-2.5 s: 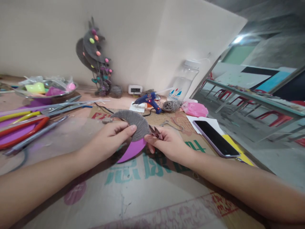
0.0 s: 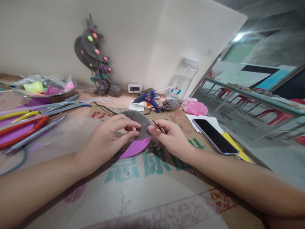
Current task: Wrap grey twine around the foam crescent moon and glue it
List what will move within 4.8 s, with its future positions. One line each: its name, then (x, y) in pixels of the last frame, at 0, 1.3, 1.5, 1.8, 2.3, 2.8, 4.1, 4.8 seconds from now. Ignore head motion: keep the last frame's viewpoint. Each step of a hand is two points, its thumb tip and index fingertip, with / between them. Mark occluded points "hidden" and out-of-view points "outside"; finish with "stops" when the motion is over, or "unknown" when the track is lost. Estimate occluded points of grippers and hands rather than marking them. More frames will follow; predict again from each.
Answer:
purple foam crescent wrapped in grey twine: (143, 128) (143, 126) (143, 127) (143, 126) (142, 126) (138, 131) (138, 128) (137, 128)
left hand: (138, 131)/(139, 127) (133, 124)/(134, 130) (137, 128)/(134, 136) (132, 123)/(132, 130) (135, 125)/(133, 127) (134, 121)/(128, 136) (139, 130)/(126, 141) (139, 133)/(128, 143)
right hand: (149, 127)/(155, 136) (149, 125)/(153, 133) (148, 127)/(154, 135) (149, 126)/(154, 134) (148, 126)/(152, 134) (145, 132)/(151, 141) (145, 132)/(149, 140) (146, 130)/(147, 136)

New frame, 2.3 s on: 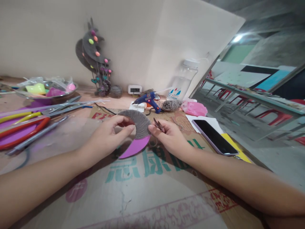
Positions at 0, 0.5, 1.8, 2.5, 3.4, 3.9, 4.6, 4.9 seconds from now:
purple foam crescent wrapped in grey twine: (142, 127) (138, 132) (138, 129) (137, 129) (133, 123) stops
small dark thread snips: (159, 126) (155, 132) (155, 131) (155, 131) (150, 126) stops
left hand: (135, 125)/(134, 127) (134, 122)/(128, 137) (139, 131)/(126, 142) (139, 133)/(129, 143) (137, 126)/(124, 138) (137, 127)/(125, 140) (138, 128)/(131, 141) (138, 128)/(130, 141)
right hand: (148, 127)/(152, 134) (145, 133)/(151, 142) (145, 132)/(149, 140) (146, 131)/(147, 137) (153, 130)/(149, 124) stops

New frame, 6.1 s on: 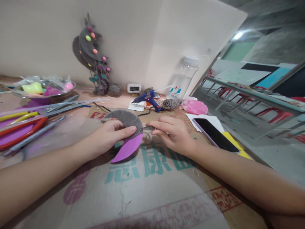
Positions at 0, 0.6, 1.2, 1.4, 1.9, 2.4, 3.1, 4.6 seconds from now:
purple foam crescent wrapped in grey twine: (134, 124) (134, 124) (134, 125) (134, 125) (135, 126) (136, 124) (136, 122) (134, 118)
small dark thread snips: (150, 128) (152, 123) (149, 128) (148, 129) (162, 125) (157, 123) (132, 107) hidden
left hand: (138, 129)/(130, 140) (137, 129)/(129, 138) (136, 129)/(130, 139) (137, 130)/(128, 140) (138, 130)/(129, 141) (137, 125)/(126, 137) (136, 123)/(132, 130) (134, 119)/(126, 126)
right hand: (154, 131)/(148, 125) (153, 128)/(149, 121) (151, 132)/(147, 125) (151, 132)/(146, 126) (151, 125)/(150, 125) (148, 125)/(151, 128) (130, 113)/(126, 107) (140, 105)/(142, 104)

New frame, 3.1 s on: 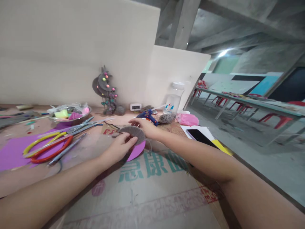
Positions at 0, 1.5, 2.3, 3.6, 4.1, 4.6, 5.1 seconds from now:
purple foam crescent wrapped in grey twine: (139, 135) (137, 132) (135, 133) (133, 132) stops
blue hot glue gun: (146, 115) (142, 116) (161, 127) (159, 137) (159, 136) (159, 136) (161, 120)
left hand: (139, 137)/(136, 142) (137, 133)/(131, 139) (135, 135)/(131, 140) (132, 132)/(128, 138) stops
right hand: (133, 129)/(131, 124) (141, 121)/(142, 120) (160, 131)/(161, 137) (156, 142)/(161, 142) (156, 142)/(161, 141) (156, 140)/(159, 141) (157, 123)/(155, 129)

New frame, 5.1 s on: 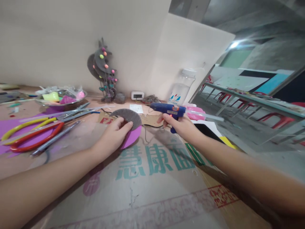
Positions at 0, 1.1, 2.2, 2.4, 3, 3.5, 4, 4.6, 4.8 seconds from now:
purple foam crescent wrapped in grey twine: (135, 121) (138, 122) (139, 126) (140, 126) (140, 124) (142, 132) (145, 138) (136, 122) (139, 127)
blue hot glue gun: (169, 110) (150, 103) stops
left hand: (134, 122)/(128, 128) (136, 123)/(132, 129) (138, 127)/(133, 132) (139, 127)/(135, 131) (141, 126)/(139, 128) (143, 130)/(138, 128) (147, 140)/(146, 125) (131, 115)/(130, 123) (133, 117)/(133, 123)
right hand: (164, 114)/(160, 120) (147, 130)/(147, 122) (151, 126)/(150, 129) (150, 126)/(150, 129) (145, 135)/(146, 133) (153, 139)/(153, 136) (157, 133)/(155, 130) (156, 131)/(152, 124) (166, 111)/(162, 114)

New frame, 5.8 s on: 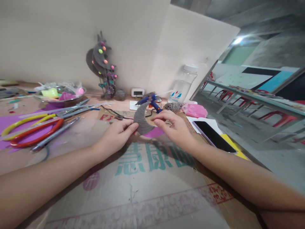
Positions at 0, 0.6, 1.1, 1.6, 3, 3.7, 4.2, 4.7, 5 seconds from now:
left hand: (140, 125)/(139, 134) (141, 123)/(138, 127) (139, 125)/(139, 127) (134, 128)/(139, 129) (135, 121)/(138, 124) (137, 123)/(139, 127) (136, 126)/(139, 130) (134, 122)/(138, 128) (139, 124)/(139, 129)
right hand: (155, 121)/(153, 121) (151, 127)/(151, 129) (151, 126)/(152, 129) (150, 128)/(151, 131) (152, 126)/(152, 129) (151, 127)/(152, 130) (150, 130)/(150, 133) (150, 127)/(151, 130) (150, 127)/(151, 130)

